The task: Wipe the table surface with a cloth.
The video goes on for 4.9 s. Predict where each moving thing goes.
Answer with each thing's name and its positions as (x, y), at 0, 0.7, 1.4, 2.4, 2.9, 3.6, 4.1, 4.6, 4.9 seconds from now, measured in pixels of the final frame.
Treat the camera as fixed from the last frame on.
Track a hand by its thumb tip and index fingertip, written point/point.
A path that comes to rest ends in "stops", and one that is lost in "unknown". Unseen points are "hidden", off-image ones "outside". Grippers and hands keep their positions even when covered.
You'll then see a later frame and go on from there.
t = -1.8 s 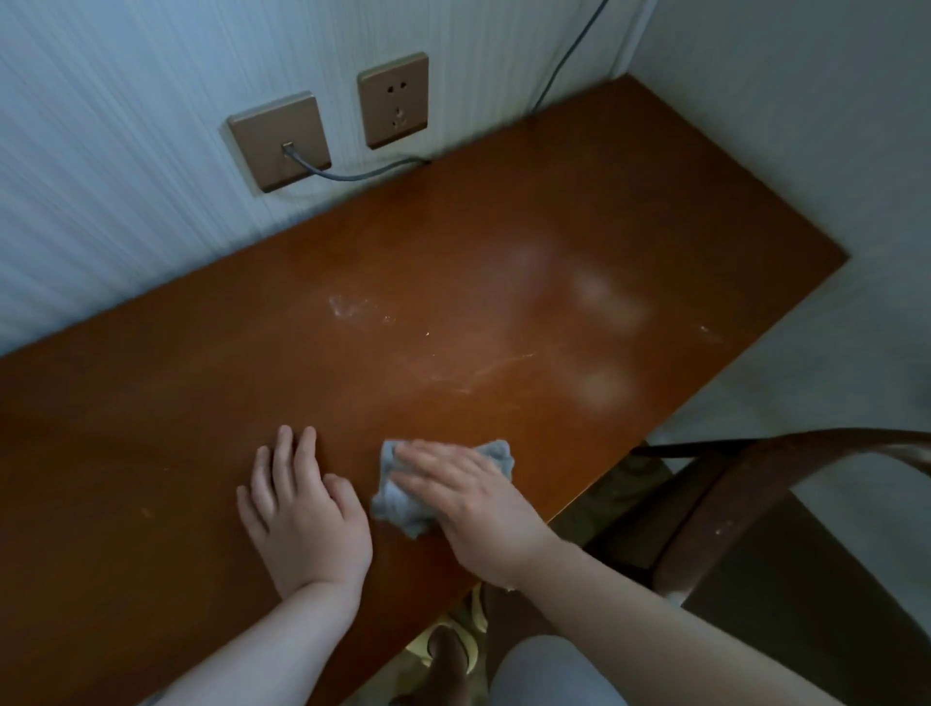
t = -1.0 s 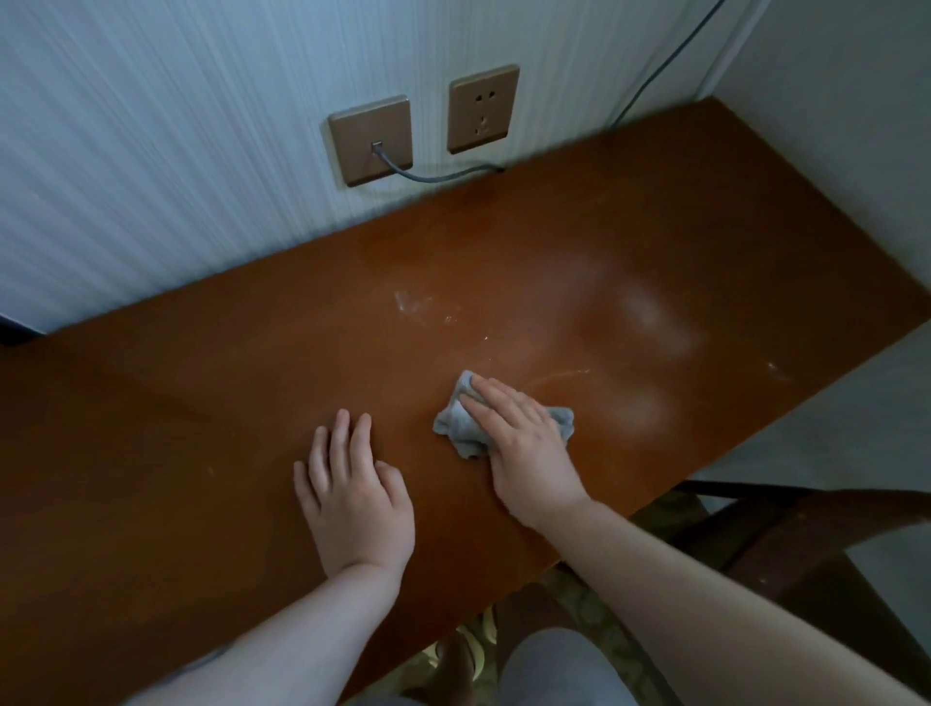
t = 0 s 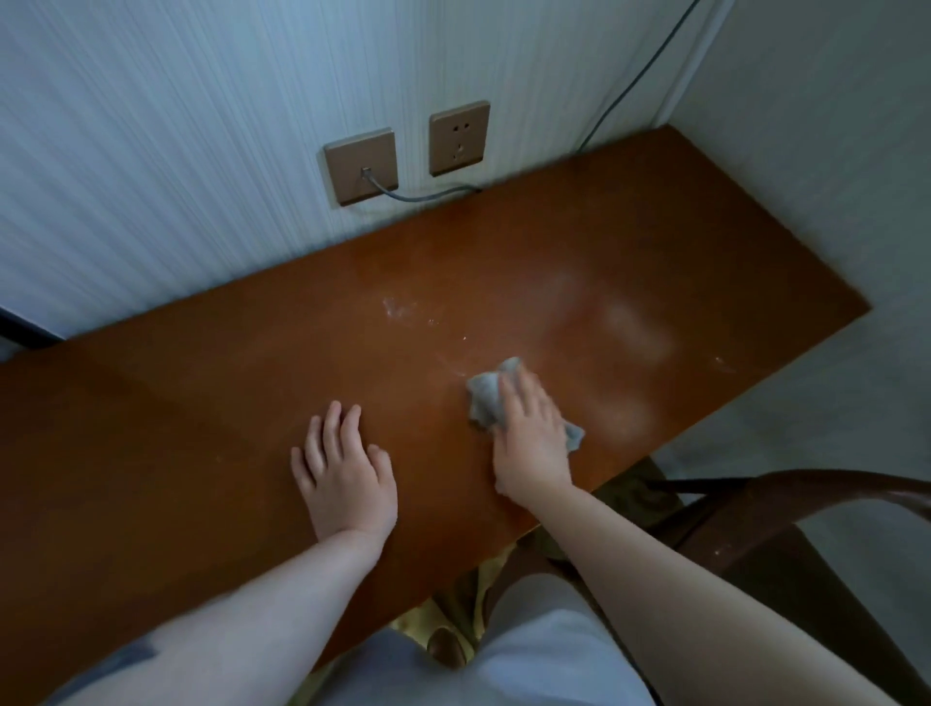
light blue-gray cloth: (518, 409) (572, 420) (553, 360) (513, 357) (523, 347) (514, 377) (516, 380) (498, 401) (422, 449)
left hand: (371, 446)/(354, 410) (445, 434)/(377, 403) (450, 437)/(371, 407) (441, 449)/(358, 407) (441, 450)/(361, 409) (432, 436)/(348, 404) (446, 499)/(347, 409) (367, 469)/(346, 413) (358, 451)/(347, 415)
right hand: (504, 414)/(510, 362) (556, 416)/(560, 364) (531, 358)/(537, 309) (494, 351)/(496, 302) (505, 343)/(500, 293) (513, 383)/(478, 344) (513, 402)/(483, 362) (498, 420)/(463, 384) (418, 492)/(386, 446)

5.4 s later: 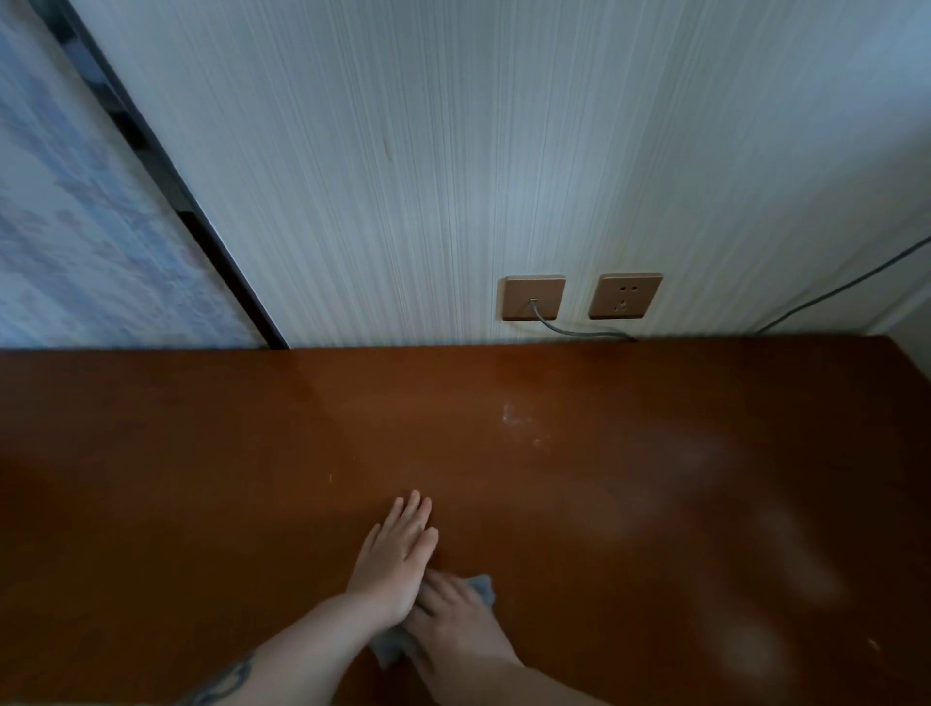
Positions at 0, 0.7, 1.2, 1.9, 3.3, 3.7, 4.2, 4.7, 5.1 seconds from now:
light blue-gray cloth: (433, 614) (543, 550) (545, 527) (588, 433) (517, 384) (513, 460) (508, 494) (242, 663) (567, 578)
left hand: (435, 521)/(432, 492) (449, 516)/(395, 476) (478, 506)/(404, 453) (459, 487)/(408, 459) (457, 491)/(410, 474) (445, 486)/(406, 459) (278, 544)/(266, 507) (240, 551)/(245, 512) (226, 572)/(219, 527)
right hand: (401, 635)/(378, 582) (530, 574)/(521, 507) (537, 545)/(528, 498) (571, 423)/(591, 390) (513, 390)/(497, 359) (509, 468)/(488, 428) (497, 495)/(504, 452) (221, 658)/(203, 609) (545, 577)/(576, 537)

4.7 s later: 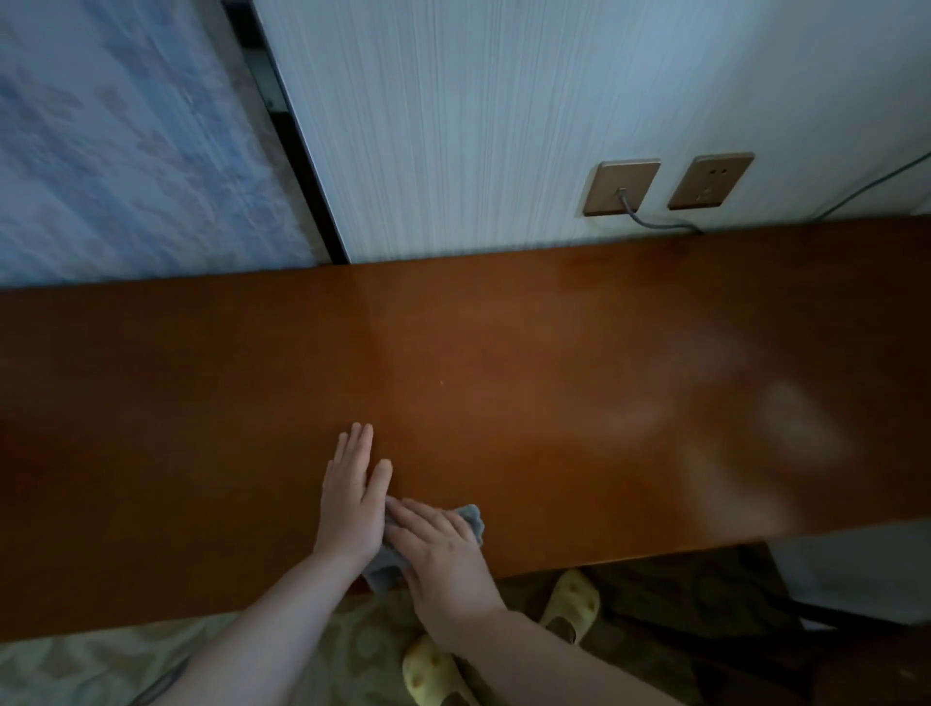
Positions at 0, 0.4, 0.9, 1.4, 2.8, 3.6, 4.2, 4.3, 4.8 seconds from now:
light blue-gray cloth: (423, 546) (697, 443) (391, 574) (502, 368) (569, 483) (734, 390) (664, 369) (663, 391) (607, 325)
left hand: (382, 453)/(370, 420) (370, 475)/(345, 437) (366, 470)/(341, 430) (359, 461)/(302, 438) (452, 445)/(410, 407) (570, 408)/(514, 382) (571, 384)/(524, 366) (561, 367)/(518, 347) (517, 325)/(483, 304)
right hand: (401, 544)/(371, 505) (676, 444)/(699, 407) (379, 607)/(339, 567) (484, 369)/(489, 333) (556, 492)/(550, 443) (709, 388)/(723, 343) (656, 378)/(649, 339) (661, 409)/(633, 374) (604, 336)/(586, 299)

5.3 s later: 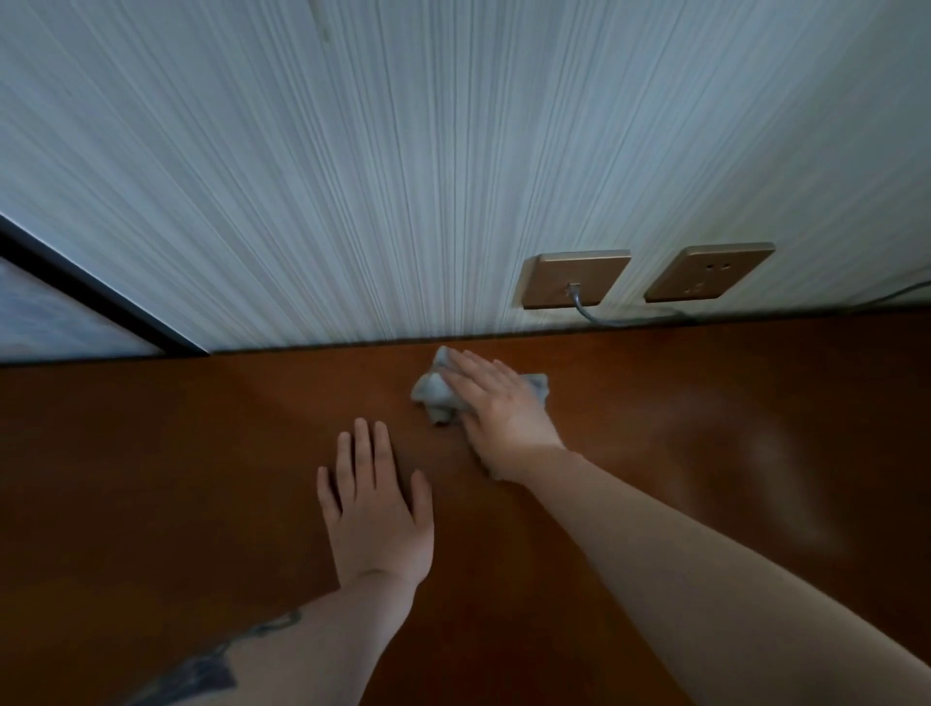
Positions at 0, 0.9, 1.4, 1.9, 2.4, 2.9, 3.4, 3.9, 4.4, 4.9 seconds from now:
light blue-gray cloth: (474, 392) (546, 392) (564, 464) (646, 528) (723, 606) (692, 691) outside outside outside outside
left hand: (414, 470)/(373, 424) (411, 468)/(371, 422) (410, 469)/(372, 424) (490, 564)/(458, 497) (485, 557)/(456, 498) (471, 628)/(449, 549) outside/(222, 654) outside/(249, 645) outside/(264, 657) outside/(316, 634)
right hand: (467, 407)/(441, 360) (530, 394)/(522, 346) (555, 470)/(548, 413) (631, 535)/(635, 474) (695, 610)/(712, 550) (656, 686)/(675, 618) outside/(527, 677) outside/(443, 692) outside outside

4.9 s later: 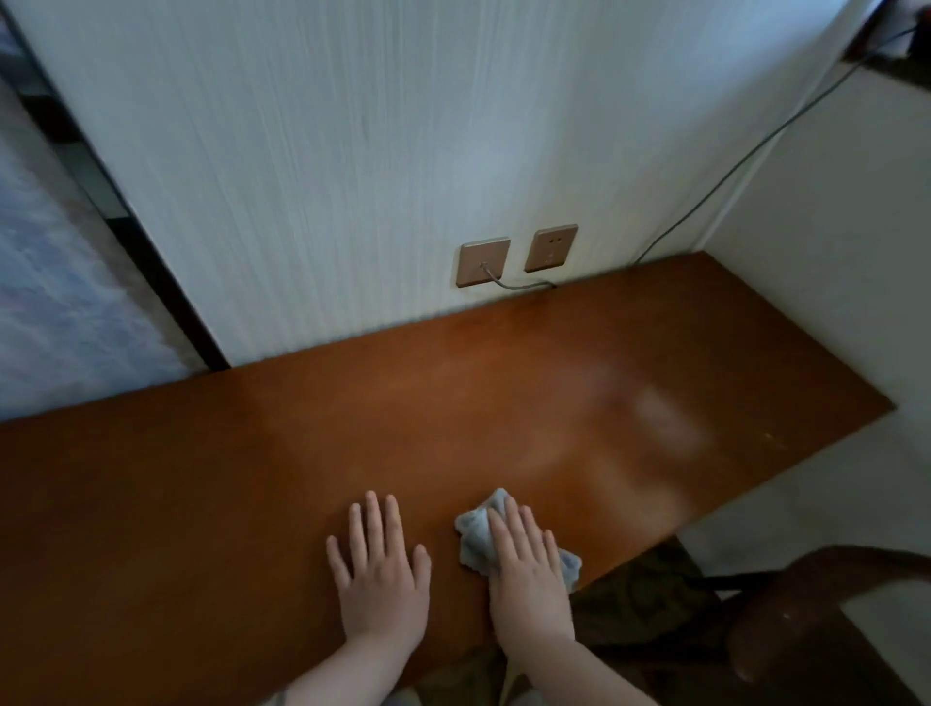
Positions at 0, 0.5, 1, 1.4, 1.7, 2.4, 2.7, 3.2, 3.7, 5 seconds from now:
light blue-gray cloth: (509, 546) (570, 528) (657, 491) (668, 464) (733, 450) (718, 434) (712, 448) (720, 434) (731, 422) (764, 400)
left hand: (422, 537)/(389, 493) (524, 523)/(511, 473) (608, 485)/(604, 446) (623, 470)/(602, 448) (612, 471)/(597, 448) (666, 428)/(655, 398) (670, 430)/(651, 404) (669, 430)/(650, 404) (681, 417)/(676, 390) (699, 390)/(684, 373)
right hand: (492, 539)/(494, 488) (555, 534)/(546, 481) (643, 500)/(638, 450) (662, 473)/(655, 428) (716, 458)/(729, 423) (717, 444)/(710, 407) (702, 462)/(696, 426) (714, 448)/(706, 408) (731, 432)/(718, 394) (759, 412)/(752, 380)

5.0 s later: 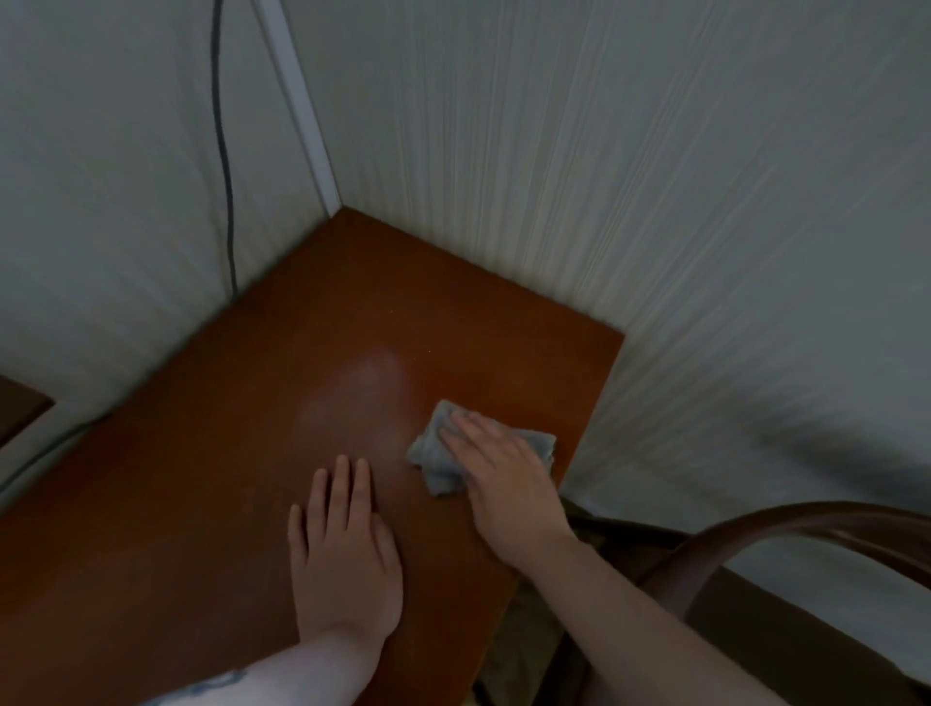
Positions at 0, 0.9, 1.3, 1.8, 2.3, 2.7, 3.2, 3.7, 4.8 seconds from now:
light blue-gray cloth: (473, 450) (552, 344) (487, 390) (472, 418) (478, 471) (372, 478) (374, 468) outside (347, 444)
left hand: (372, 510)/(361, 464) (377, 516)/(360, 470) (375, 516)/(360, 472) (373, 515)/(358, 459) (262, 556)/(243, 506) (209, 600)/(174, 563) (208, 594)/(180, 560) (121, 670)/(108, 620) (251, 495)/(230, 461)
right hand: (472, 474)/(448, 425) (545, 354)/(551, 307) (486, 411)/(471, 359) (471, 438)/(453, 389) (466, 485)/(461, 431) (366, 501)/(344, 452) (363, 487)/(350, 435) outside (332, 464)/(314, 406)

